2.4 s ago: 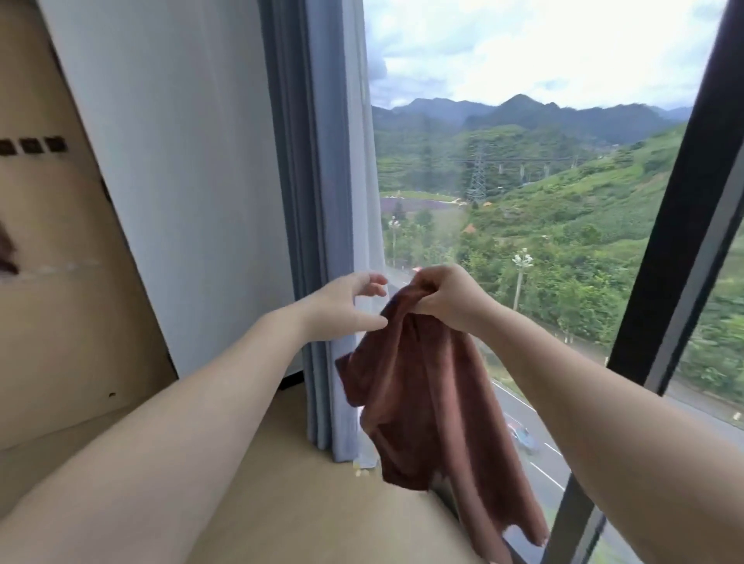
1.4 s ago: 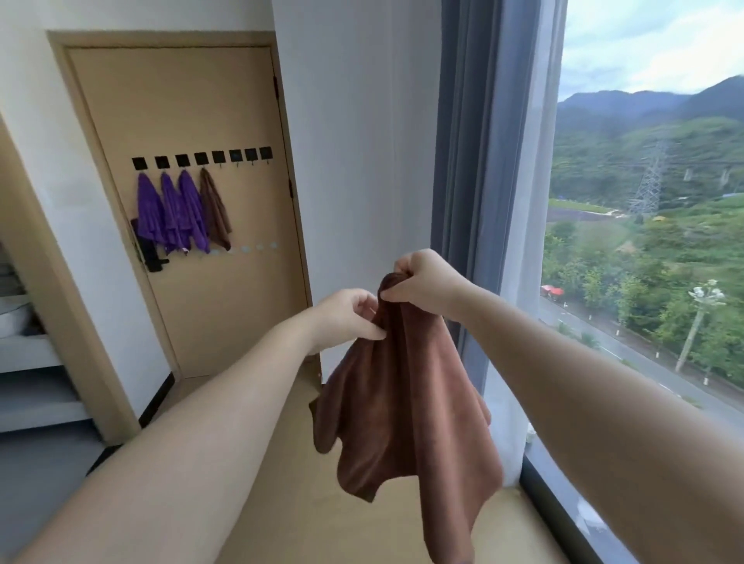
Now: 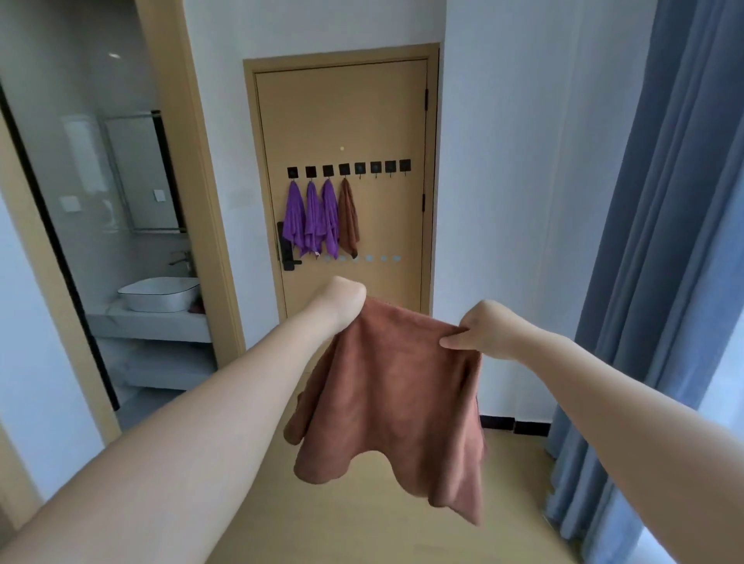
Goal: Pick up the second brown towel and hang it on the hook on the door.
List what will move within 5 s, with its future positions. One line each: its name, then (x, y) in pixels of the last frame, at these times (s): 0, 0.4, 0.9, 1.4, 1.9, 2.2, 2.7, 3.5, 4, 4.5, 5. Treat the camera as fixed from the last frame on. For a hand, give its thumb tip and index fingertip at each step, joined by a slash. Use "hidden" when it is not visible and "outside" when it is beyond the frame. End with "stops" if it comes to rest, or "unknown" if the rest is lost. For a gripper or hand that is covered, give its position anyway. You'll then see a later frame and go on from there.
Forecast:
brown towel: (393, 395) (400, 379) (421, 320) (396, 293) (360, 258) (353, 250) (372, 237) (356, 220) (347, 207) (355, 200) (356, 198)
left hand: (346, 300)/(348, 306) (351, 277)/(354, 282) (395, 247)/(397, 259) (383, 239)/(391, 243) (363, 234)/(364, 232) (355, 216)/(358, 218) (360, 206)/(362, 209) (351, 196)/(352, 196) (345, 184)/(342, 185) (349, 176)/(352, 174) (352, 176)/(353, 171)
right hand: (444, 341)/(481, 340) (428, 301)/(441, 306) (429, 279)/(422, 276) (400, 244)/(399, 244) (376, 229)/(372, 224) (369, 225)/(369, 220) (372, 211)/(373, 209) (367, 197)/(365, 197) (365, 185)/(361, 186) (366, 174)/(363, 174) (365, 175)/(362, 172)

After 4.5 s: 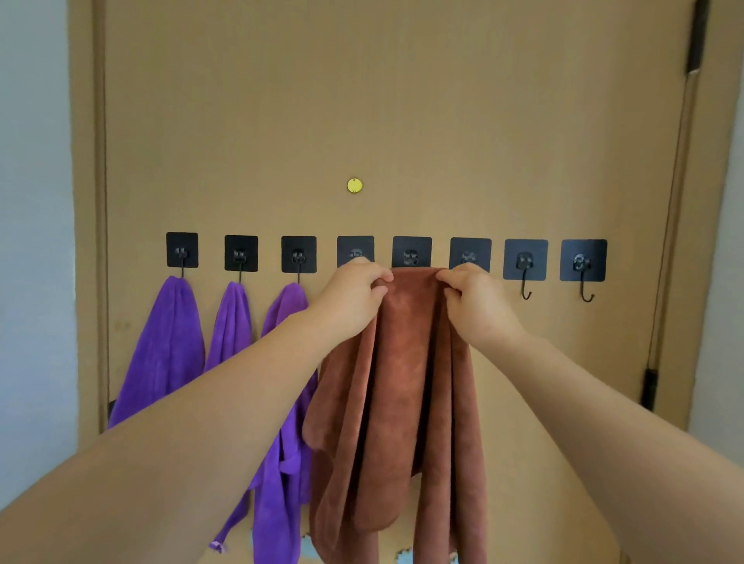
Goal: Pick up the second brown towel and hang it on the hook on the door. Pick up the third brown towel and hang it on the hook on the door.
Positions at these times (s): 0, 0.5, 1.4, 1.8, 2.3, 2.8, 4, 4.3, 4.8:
brown towel: (409, 407) (400, 374) (372, 414) (396, 400) (373, 415) (374, 434) hidden hidden hidden
left hand: (383, 282)/(394, 278) (387, 278)/(390, 261) (362, 347)/(373, 349) (364, 354)/(376, 363) (375, 359)/(379, 369) (410, 397)/(402, 411) unknown
right hand: (457, 284)/(437, 280) (435, 281)/(422, 267) (378, 373)/(413, 325) (413, 384)/(431, 331) (388, 406)/(421, 372) (441, 447)/(471, 436) unknown

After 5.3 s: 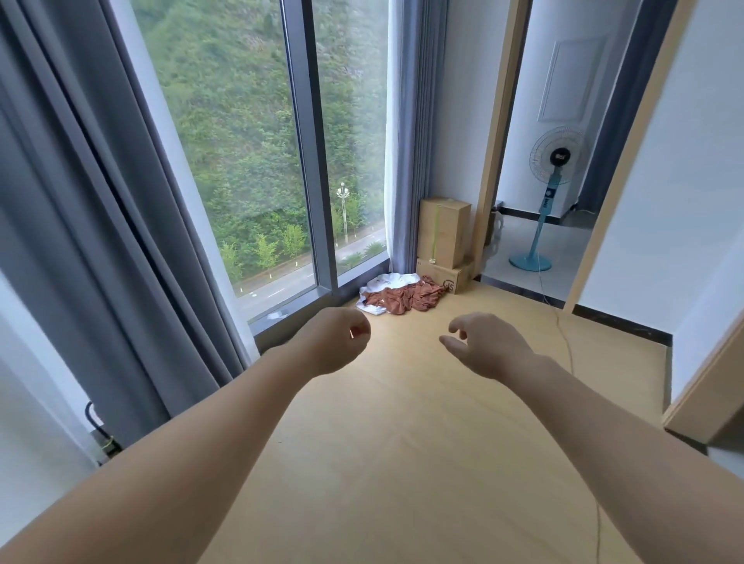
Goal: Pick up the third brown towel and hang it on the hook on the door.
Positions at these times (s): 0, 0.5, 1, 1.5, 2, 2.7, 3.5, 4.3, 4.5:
left hand: (367, 332)/(369, 337) (411, 328)/(412, 330) (391, 282)/(392, 286) (369, 260)/(371, 260) (399, 248)/(399, 247) (397, 234)/(397, 234) (391, 221)/(393, 221) (419, 216)/(419, 217) (418, 213)/(419, 215)
right hand: (439, 335)/(449, 328) (478, 332)/(485, 328) (440, 291)/(449, 289) (413, 264)/(422, 264) (432, 248)/(436, 248) (425, 234)/(426, 234) (416, 225)/(417, 226) (444, 218)/(444, 220) (442, 214)/(442, 217)

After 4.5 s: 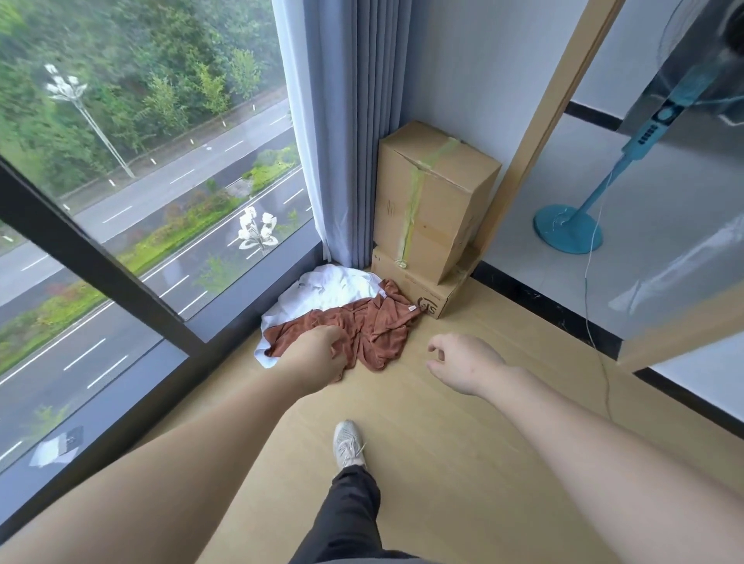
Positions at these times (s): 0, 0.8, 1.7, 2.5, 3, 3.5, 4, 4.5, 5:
brown towel: (370, 327) (370, 327) (370, 327) (368, 320) (367, 305) (351, 251) (325, 167) (288, 55) (256, 43)
left hand: (338, 351)/(344, 350) (321, 259)/(328, 259) (355, 296)/(353, 293) (352, 322)/(350, 318) (352, 304)/(349, 299) (341, 246)/(335, 244) (320, 136)/(304, 112) outside outside
right hand: (426, 356)/(426, 343) (394, 258)/(394, 260) (387, 278)/(385, 279) (375, 303)/(373, 301) (377, 291)/(372, 287) (349, 224)/(346, 218) (308, 104)/(305, 90) (303, 47)/(307, 58) (279, 57)/(272, 67)

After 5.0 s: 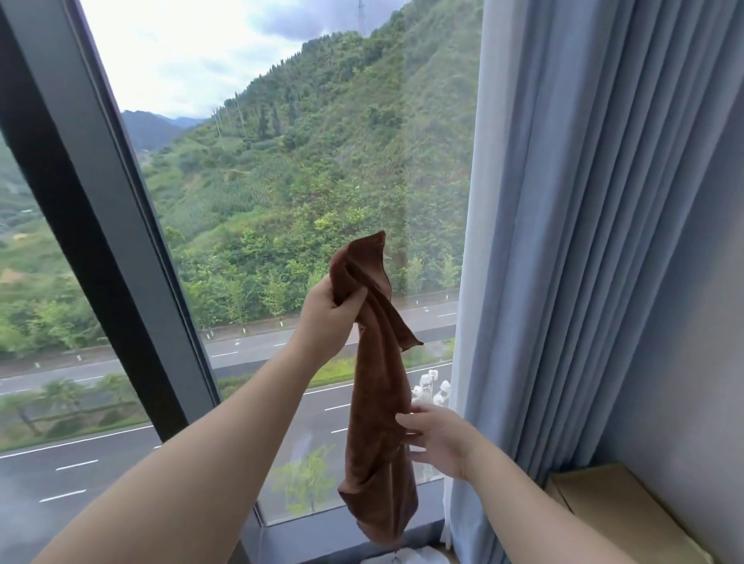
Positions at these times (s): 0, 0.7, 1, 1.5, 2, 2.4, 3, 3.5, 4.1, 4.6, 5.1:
brown towel: (378, 395) (439, 432) (365, 420) (229, 395) outside hidden hidden hidden hidden hidden hidden
left hand: (358, 292)/(362, 293) (386, 342)/(391, 314) (331, 291)/(330, 298) (106, 343)/(92, 337) outside unknown
right hand: (391, 423)/(388, 417) (390, 319)/(369, 307) (396, 368)/(389, 357) (284, 314)/(285, 327) outside unknown

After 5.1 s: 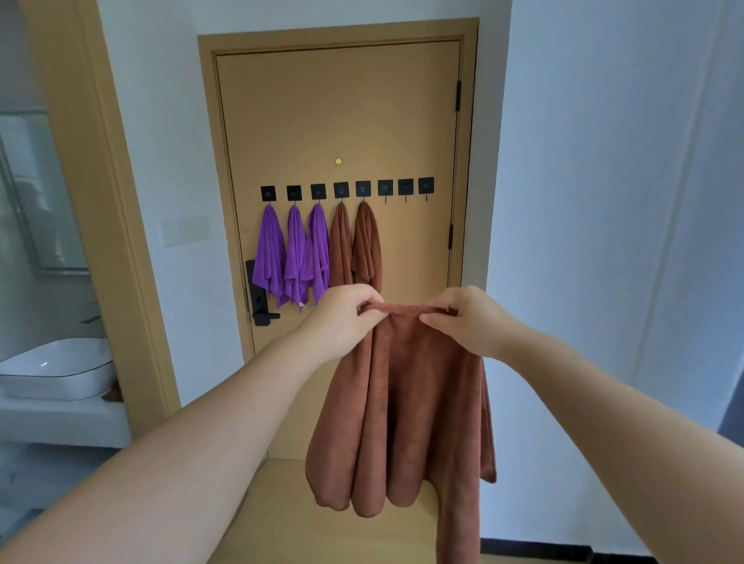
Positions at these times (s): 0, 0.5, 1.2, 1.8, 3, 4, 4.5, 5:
brown towel: (405, 419) (412, 328) (389, 277) (371, 260) (387, 236) (378, 252) stops
left hand: (384, 307)/(386, 312) (383, 262)/(384, 264) (377, 232)/(371, 233) (364, 219)/(370, 218) (375, 203)/(384, 193) (366, 230)/(371, 233) stops
right hand: (425, 313)/(413, 316) (416, 258)/(413, 259) (405, 228)/(399, 232) (392, 221)/(384, 216) (400, 204)/(395, 193) (377, 240)/(390, 225) unknown

